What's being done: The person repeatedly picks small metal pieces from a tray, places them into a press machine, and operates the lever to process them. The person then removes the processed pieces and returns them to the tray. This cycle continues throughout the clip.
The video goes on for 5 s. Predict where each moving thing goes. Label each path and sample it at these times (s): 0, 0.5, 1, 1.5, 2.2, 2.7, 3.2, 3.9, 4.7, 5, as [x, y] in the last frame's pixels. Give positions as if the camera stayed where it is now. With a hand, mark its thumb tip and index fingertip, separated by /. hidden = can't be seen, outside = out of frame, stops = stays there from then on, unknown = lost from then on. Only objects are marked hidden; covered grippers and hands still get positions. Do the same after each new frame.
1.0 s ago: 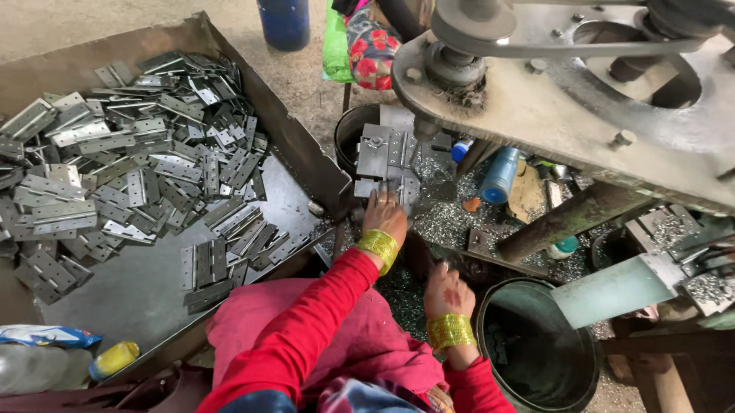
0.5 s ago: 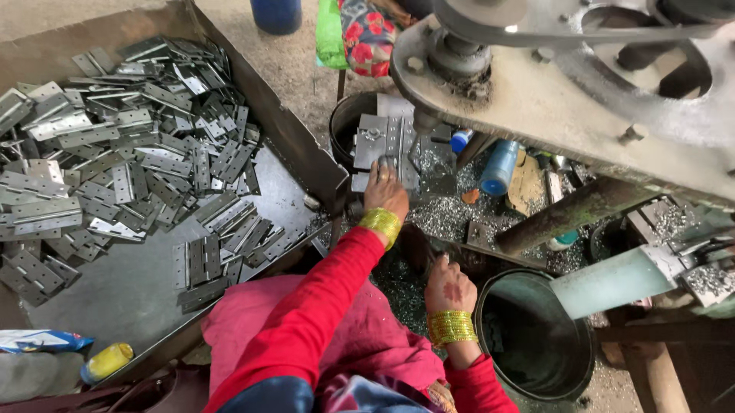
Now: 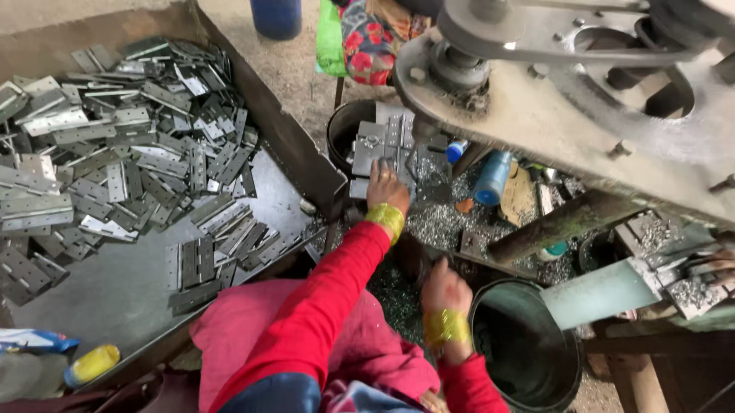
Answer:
metal press lever: [432, 259] [418, 277] [420, 278] [425, 250] [430, 270] [420, 277] [421, 277] [438, 264] [435, 258] [428, 264]
steel hinge: [397, 138] [398, 128] [400, 128] [398, 112] [398, 112] [398, 112] [398, 112] [398, 112] hidden hidden
steel hinge: hidden hidden hidden [426, 161] [395, 167] [394, 158] [392, 153] [399, 146] [399, 146] hidden
steel hinge: hidden hidden hidden hidden hidden hidden hidden hidden [336, 207] [398, 149]
left hand: [402, 191]/[392, 186] [401, 181]/[394, 175] [404, 166]/[398, 154] [412, 197]/[421, 186] [407, 192]/[400, 194] [404, 189]/[400, 192] [397, 180]/[394, 172] [380, 201]/[383, 185] [327, 215]/[325, 195] [397, 197]/[394, 186]
right hand: [432, 282]/[439, 274] [423, 292]/[437, 281] [420, 301]/[433, 289] [433, 268]/[436, 264] [433, 287]/[442, 269] [435, 298]/[441, 286] [426, 299]/[437, 283] [442, 290]/[449, 284] [442, 278]/[447, 275] [436, 282]/[441, 273]

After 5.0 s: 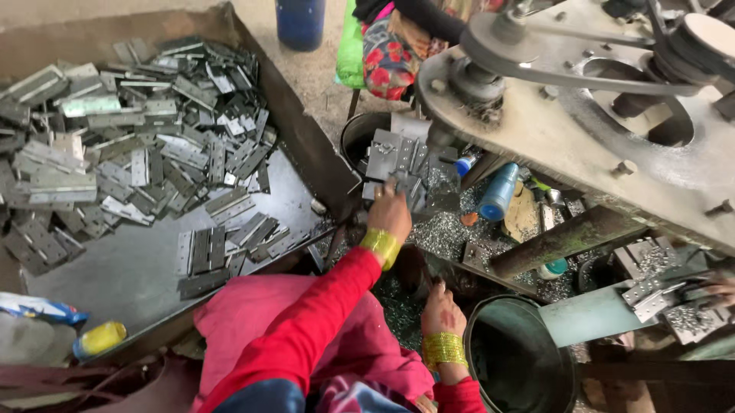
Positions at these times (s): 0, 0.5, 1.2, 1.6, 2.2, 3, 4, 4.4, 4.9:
metal press lever: [430, 275] [430, 256] [429, 279] [431, 270] [421, 287] [428, 258] [423, 286] [420, 289] [426, 286]
steel hinge: [410, 161] [410, 159] [411, 157] [412, 151] [412, 141] [414, 126] stops
steel hinge: hidden hidden hidden hidden hidden [411, 216] [402, 182] [400, 179] [404, 172]
left hand: [404, 207]/[402, 197] [416, 209]/[408, 206] [407, 207]/[401, 203] [409, 206]/[404, 199] [412, 191]/[408, 179] [404, 229]/[410, 215] [408, 205]/[404, 198] [409, 207]/[403, 200] [415, 196]/[411, 184]
right hand: [436, 294]/[441, 285] [440, 270]/[444, 271] [431, 298]/[438, 288] [431, 308]/[442, 294] [423, 306]/[432, 300] [435, 279]/[437, 275] [429, 306]/[435, 297] [424, 309]/[438, 296] [428, 305]/[434, 305]

